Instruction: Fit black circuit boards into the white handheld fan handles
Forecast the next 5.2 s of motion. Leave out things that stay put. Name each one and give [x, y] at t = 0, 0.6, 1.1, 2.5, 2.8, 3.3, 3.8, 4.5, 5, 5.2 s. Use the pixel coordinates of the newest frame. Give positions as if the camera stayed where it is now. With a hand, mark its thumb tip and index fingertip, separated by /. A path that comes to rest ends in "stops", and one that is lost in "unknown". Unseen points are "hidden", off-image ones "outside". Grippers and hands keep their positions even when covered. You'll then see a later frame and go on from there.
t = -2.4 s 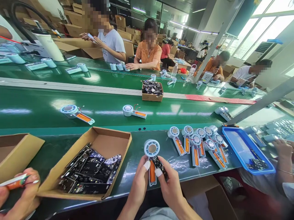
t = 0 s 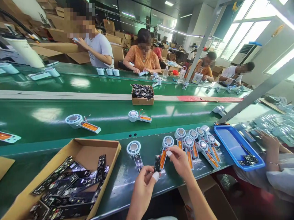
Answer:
white handheld fan: [166, 150] [155, 167] [152, 169] [154, 168] [154, 168] [154, 168] [155, 167] [157, 167] [155, 167] [153, 168]
black circuit board: [157, 164] [139, 179] [137, 176] [142, 172] [142, 170] [144, 172] [146, 175] [138, 172] [142, 171] [143, 170]
left hand: [159, 173]/[153, 173] [149, 178]/[147, 176] [148, 170]/[149, 172] [149, 168]/[147, 176] [151, 168]/[145, 180] [149, 171]/[147, 180] [144, 179]/[149, 177] [141, 172]/[146, 172] [150, 171]/[148, 177] [149, 169]/[147, 177]
right hand: [168, 151]/[165, 152] [161, 161]/[157, 165] [157, 176]/[148, 171] [154, 173]/[148, 174] [153, 172]/[148, 173] [153, 169]/[149, 171] [152, 169]/[149, 178] [154, 167]/[148, 168] [154, 172]/[146, 169] [153, 171]/[147, 171]

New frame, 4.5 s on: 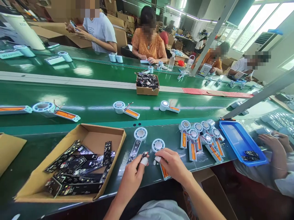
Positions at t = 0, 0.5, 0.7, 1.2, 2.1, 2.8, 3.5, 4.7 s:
white handheld fan: [161, 156] [159, 156] [158, 157] [158, 157] [157, 157] [154, 158] stops
black circuit board: [143, 159] [146, 159] [147, 158] [149, 161] [149, 162] [141, 162] stops
left hand: [146, 160]/[150, 160] [155, 159]/[152, 165] [154, 157]/[151, 165] [151, 160]/[151, 169] [147, 165]/[151, 170] [142, 163]/[145, 156] [140, 167]/[150, 159] [145, 166]/[145, 159]
right hand: [158, 156]/[153, 157] [158, 160]/[150, 157] [157, 160]/[151, 159] [157, 159]/[153, 161] [156, 157]/[150, 157] [164, 165]/[155, 160] [154, 156]/[151, 157] [154, 159]/[149, 161]

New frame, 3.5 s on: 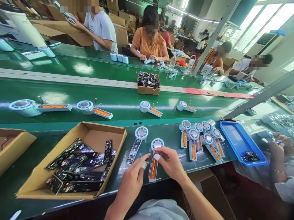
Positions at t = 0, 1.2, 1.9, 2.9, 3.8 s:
right hand: [155, 155]/[152, 156] [155, 158]/[151, 159] [155, 157]/[150, 161] [154, 155]/[149, 157] [155, 156]/[153, 154]

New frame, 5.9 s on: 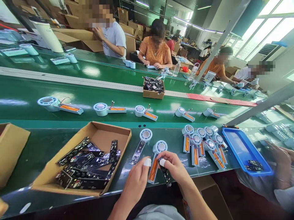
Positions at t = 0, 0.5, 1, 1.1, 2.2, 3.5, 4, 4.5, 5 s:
white handheld fan: [142, 144] [142, 144] [142, 144] [142, 144] [142, 144] [148, 141] [171, 112] [181, 108] [190, 109]
white handheld fan: [157, 158] [155, 160] [155, 154] [155, 155] [154, 155] [160, 140] [178, 112] [190, 108] [199, 110]
white handheld fan: [145, 112] [145, 112] [145, 112] [145, 112] [145, 112] [145, 112] [145, 112] [145, 112] [170, 107]
black circuit board: [138, 152] [138, 152] [138, 152] [138, 152] [138, 152] [150, 149] [175, 118] [184, 112] [194, 113]
black circuit board: [166, 174] [168, 176] [165, 165] [163, 171] [161, 167] [159, 145] [182, 117] [192, 111] [202, 114]
left hand: [149, 160]/[153, 163] [153, 156]/[158, 160] unknown
right hand: [159, 163]/[156, 161] [160, 166]/[159, 161] [164, 163]/[162, 165] [160, 174]/[160, 173] [159, 168]/[157, 158] [150, 155]/[158, 141] [176, 124]/[175, 119] [184, 112]/[185, 108] [164, 119]/[164, 116]

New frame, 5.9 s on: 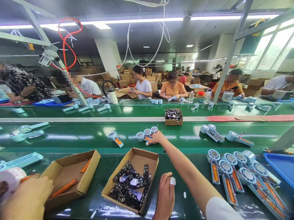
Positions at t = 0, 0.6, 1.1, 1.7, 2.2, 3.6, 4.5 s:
white handheld fan: [156, 133] [191, 156] [205, 176] [202, 173] stops
white handheld fan: [149, 135] [182, 156] [191, 173] [188, 172] stops
white handheld fan: [144, 137] [180, 163] [194, 180] [184, 181] [177, 188] [174, 188] [174, 189]
black circuit board: hidden hidden [144, 164] [161, 185] [163, 194] [159, 195] [163, 197]
left hand: [171, 178]/[176, 176] [135, 163]/[135, 163] [148, 158]/[146, 156] [164, 190]/[161, 178] [168, 196]/[167, 207] [163, 193]/[163, 193] [162, 201]/[167, 204]
right hand: [149, 135]/[151, 132] [177, 165]/[183, 159] [192, 190]/[193, 177] [183, 177]/[177, 178] [177, 188]/[172, 188] [171, 193]/[168, 196] [171, 194]/[169, 202]

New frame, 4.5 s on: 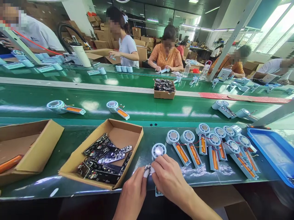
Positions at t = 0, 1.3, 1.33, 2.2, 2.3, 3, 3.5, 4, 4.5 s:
black circuit board: [147, 169] [146, 171] [147, 171] [145, 166] [145, 166] [144, 172] [143, 174] [142, 176] [141, 177]
left hand: [145, 174]/[150, 175] [143, 175]/[149, 168] [143, 176]/[149, 169] [143, 173]/[149, 173] [144, 172]/[150, 173] [147, 173]/[151, 174] [145, 173]/[148, 165] [147, 171]/[150, 165] [145, 175]/[150, 167]
right hand: [155, 167]/[153, 174] [167, 174]/[157, 174] [166, 174]/[156, 176] [153, 167]/[145, 170] [155, 168]/[146, 166] [157, 172]/[146, 174] [157, 165]/[152, 169] [158, 164]/[151, 167] [158, 165]/[150, 165]

